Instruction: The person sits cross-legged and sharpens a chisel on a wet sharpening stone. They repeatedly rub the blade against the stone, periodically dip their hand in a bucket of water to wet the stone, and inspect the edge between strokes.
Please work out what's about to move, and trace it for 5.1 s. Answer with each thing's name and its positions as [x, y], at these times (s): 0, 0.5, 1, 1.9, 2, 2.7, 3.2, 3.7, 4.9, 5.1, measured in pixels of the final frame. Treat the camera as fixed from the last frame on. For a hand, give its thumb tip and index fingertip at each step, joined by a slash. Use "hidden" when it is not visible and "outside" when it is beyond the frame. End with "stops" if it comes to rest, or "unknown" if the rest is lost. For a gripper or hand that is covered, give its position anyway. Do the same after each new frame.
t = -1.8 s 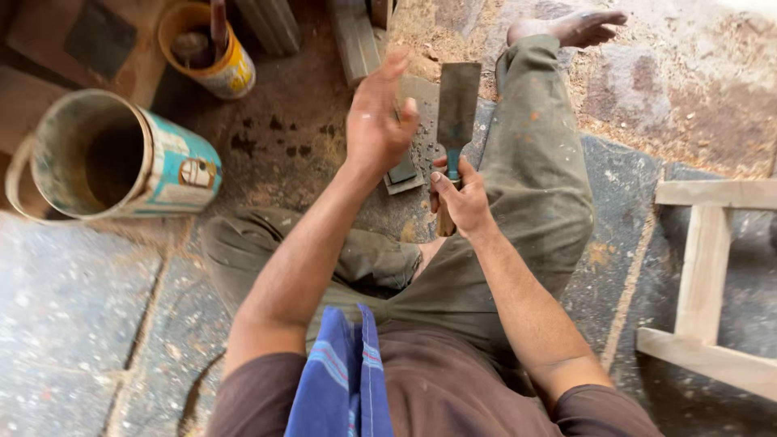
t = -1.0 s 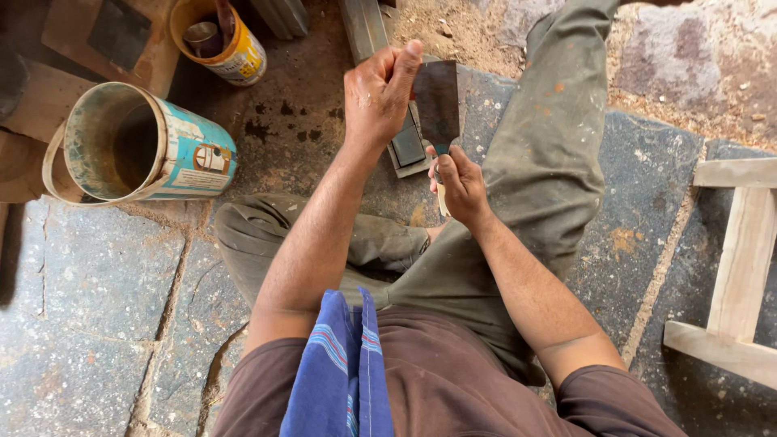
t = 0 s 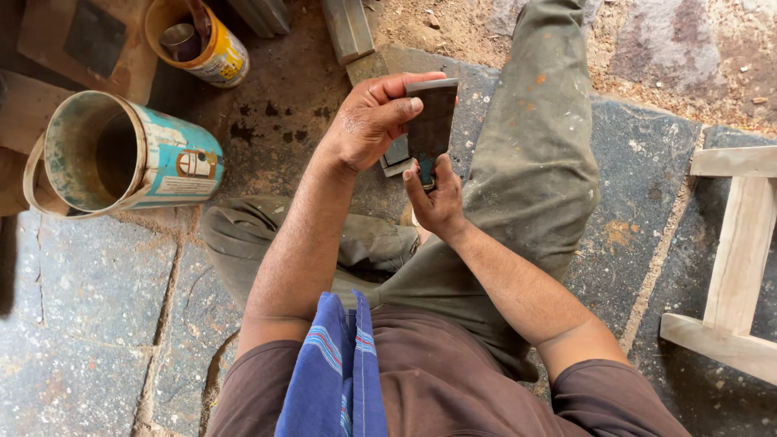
wide chisel with wooden handle: [427, 152] [431, 149] [427, 149] [443, 131] [454, 110] [474, 115] [468, 82] [481, 87] [480, 104] [469, 65]
left hand: [419, 102]/[439, 77] [418, 99]/[441, 67] [415, 100]/[431, 73] [336, 96]/[338, 76] [340, 126]/[345, 115] [483, 144]/[460, 88] [482, 135]/[467, 72] [497, 138]/[473, 64] [499, 132]/[460, 67] [492, 116]/[461, 49]
right hand: [408, 173]/[421, 173] [417, 166]/[420, 163] [424, 166]/[419, 165] [447, 150]/[439, 130] [456, 130]/[450, 107] [492, 127]/[477, 124] [482, 97]/[487, 96] [489, 105]/[500, 90] [490, 110]/[479, 105] [485, 87]/[484, 75]

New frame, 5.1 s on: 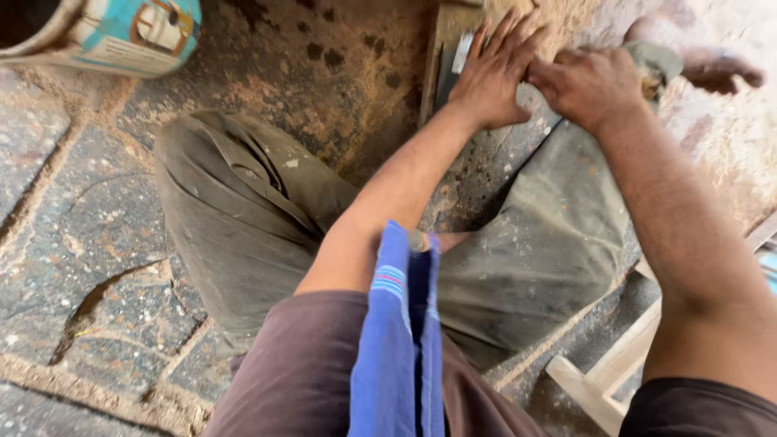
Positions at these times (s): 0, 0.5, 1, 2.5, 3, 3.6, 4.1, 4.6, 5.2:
wide chisel with wooden handle: [537, 67] [532, 86] [523, 108] [537, 111] [527, 98] [527, 94] [523, 112] [532, 82] [527, 68]
left hand: [522, 131]/[543, 46] [517, 143]/[536, 52] [513, 153]/[530, 67] [539, 159]/[551, 59] [528, 152]/[538, 60] [520, 150]/[534, 56] [527, 155]/[534, 62] [529, 153]/[536, 57] [515, 74]/outside
right hand: [538, 102]/[542, 87] [538, 112]/[529, 94] [526, 129]/[521, 110] [548, 129]/[534, 108] [545, 126]/[524, 100] [543, 125]/[521, 95] [544, 140]/[518, 108] [534, 116]/[518, 92] [534, 86]/[539, 44]

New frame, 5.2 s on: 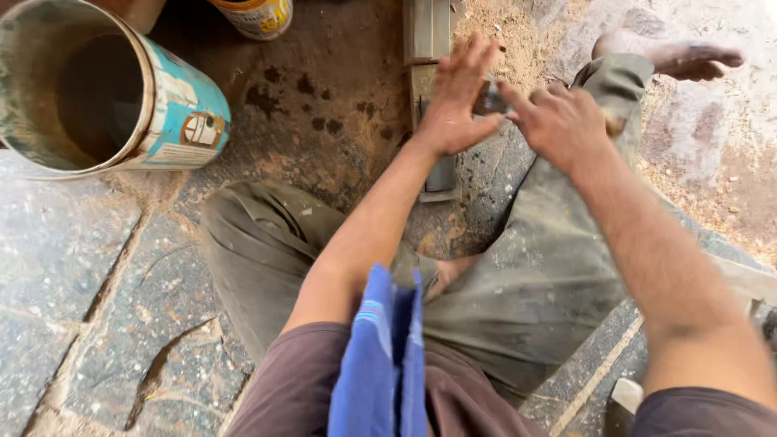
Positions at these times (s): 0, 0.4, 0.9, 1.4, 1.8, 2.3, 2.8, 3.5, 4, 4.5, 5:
wide chisel with wooden handle: [505, 102] [518, 135] [494, 152] [479, 188] [453, 238] [499, 205] [558, 137] [486, 134] [446, 155] [452, 160] [455, 165]
dark sharpening stone piece: [439, 175] [439, 175] [439, 175] [439, 175] [439, 175] [439, 175] [417, 146] [401, 139] [415, 148] [421, 151] [434, 153]
dark sharpening stone piece: [435, 118] [435, 118] [435, 118] [435, 118] [435, 118] [435, 118] [435, 118] [435, 118] [440, 94] [426, 112] [443, 119]
left hand: [497, 108]/[488, 38] [436, 137]/[433, 117] [493, 156]/[481, 90] [458, 168]/[482, 114] [462, 198]/[501, 176] [452, 141]/[462, 103] [433, 126]/[400, 98] [390, 108]/[394, 95] [431, 85]/[411, 47] [399, 121]/[392, 91] [431, 120]/[415, 102]
right hand: [516, 115]/[510, 80] [511, 146]/[526, 132] [485, 176]/[494, 149] [460, 194]/[486, 177] [424, 240]/[479, 215] [479, 213]/[533, 190] [540, 147]/[583, 126] [476, 146]/[502, 113] [432, 161]/[455, 143] [405, 160]/[489, 124] [418, 170]/[484, 124]

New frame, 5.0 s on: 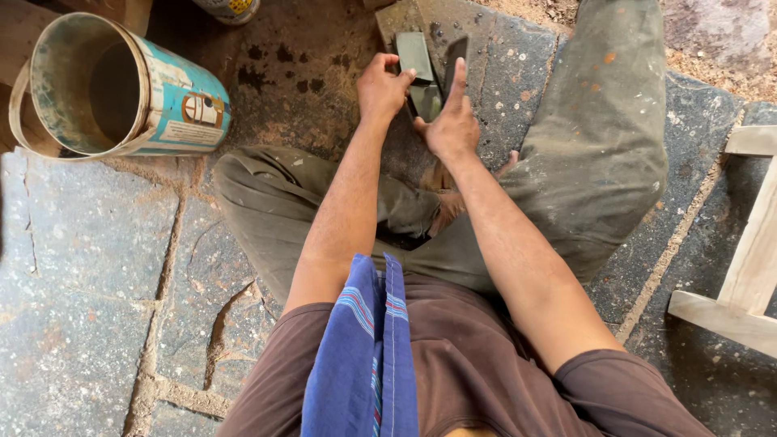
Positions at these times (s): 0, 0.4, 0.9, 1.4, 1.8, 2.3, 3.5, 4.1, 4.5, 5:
wide chisel with wooden handle: [450, 109] [469, 114] [461, 107] [457, 90] [459, 101] [461, 105] [430, 109] [440, 95] [482, 81] [481, 97]
dark sharpening stone piece: [426, 102] [441, 112] [434, 113] [431, 98] [430, 96] [426, 98] [398, 100] [398, 103] [404, 112] [404, 112]
wooden sharpening stone holder: [415, 73] [415, 73] [415, 73] [415, 73] [419, 70] [416, 67] [396, 71] [396, 71] [403, 70] [403, 70]
left hand: [416, 69]/[398, 57] [420, 85]/[402, 74] [411, 71]/[391, 47] [400, 117]/[395, 102] [426, 134]/[423, 104] [432, 126]/[431, 99] [411, 111]/[383, 86] [412, 123]/[397, 95] [385, 88]/[354, 63] [160, 92]/[150, 94]
right hand: [416, 124]/[469, 59] [433, 135]/[482, 68] [426, 137]/[467, 73] [419, 115]/[464, 57] [434, 106]/[472, 57] [438, 95]/[485, 45] [422, 102]/[443, 64] [434, 87]/[445, 56] [465, 92]/[476, 29] [470, 121]/[465, 90]

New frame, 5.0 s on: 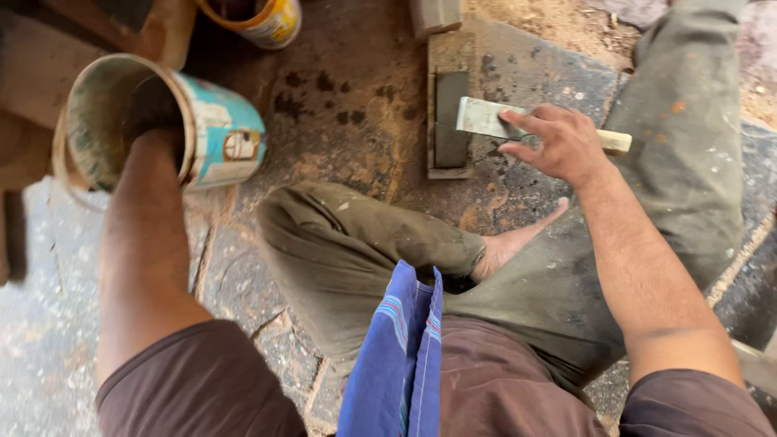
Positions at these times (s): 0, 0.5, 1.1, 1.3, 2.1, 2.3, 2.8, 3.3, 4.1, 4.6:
wide chisel with wooden handle: [524, 125] [509, 110] [496, 93] [497, 89] [512, 97] [518, 95] [522, 105] [521, 99] [515, 81] [522, 113]
left hand: [182, 107]/[171, 108] [373, 80]/[383, 84] [478, 135]/[453, 89] [480, 129]/[454, 81] [495, 141]/[474, 91] [496, 138]/[475, 90] [502, 139]/[485, 90] [495, 135]/[479, 90] [491, 120]/[468, 72] [499, 135]/[484, 88]
right hand: [511, 149]/[507, 116] [488, 133]/[485, 103] [477, 116]/[465, 90] [477, 112]/[466, 92] [498, 118]/[492, 96] [502, 121]/[495, 101] [509, 122]/[498, 99] [504, 121]/[496, 95] [495, 104]/[487, 77] [506, 119]/[500, 100]

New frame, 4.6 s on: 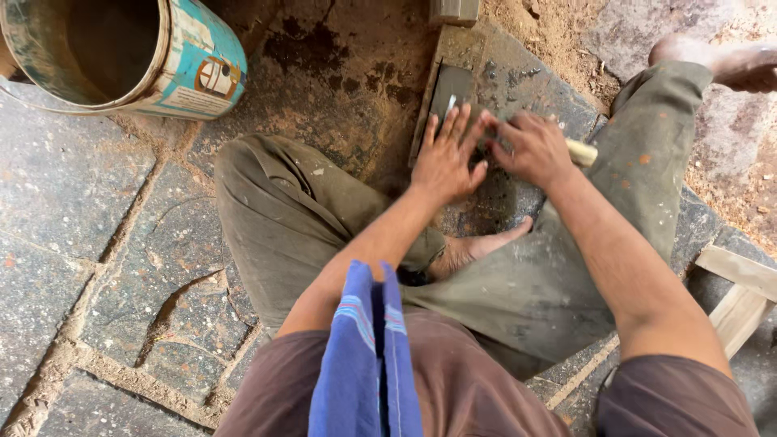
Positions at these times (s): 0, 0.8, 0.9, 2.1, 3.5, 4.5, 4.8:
wide chisel with wooden handle: [510, 130] [512, 135] [515, 113] [513, 105] [508, 107] [512, 139] [511, 132]
left hand: [484, 144]/[482, 95] [477, 139]/[478, 92] [474, 133]/[476, 88] [466, 130]/[471, 82] [473, 132]/[477, 87] [473, 155]/[478, 107] [474, 150]/[479, 105]
right hand: [493, 132]/[492, 112] [490, 136]/[489, 108] [491, 129]/[493, 104] [485, 122]/[487, 96] [485, 120]/[487, 97] [487, 142]/[491, 117] [490, 141]/[492, 121]

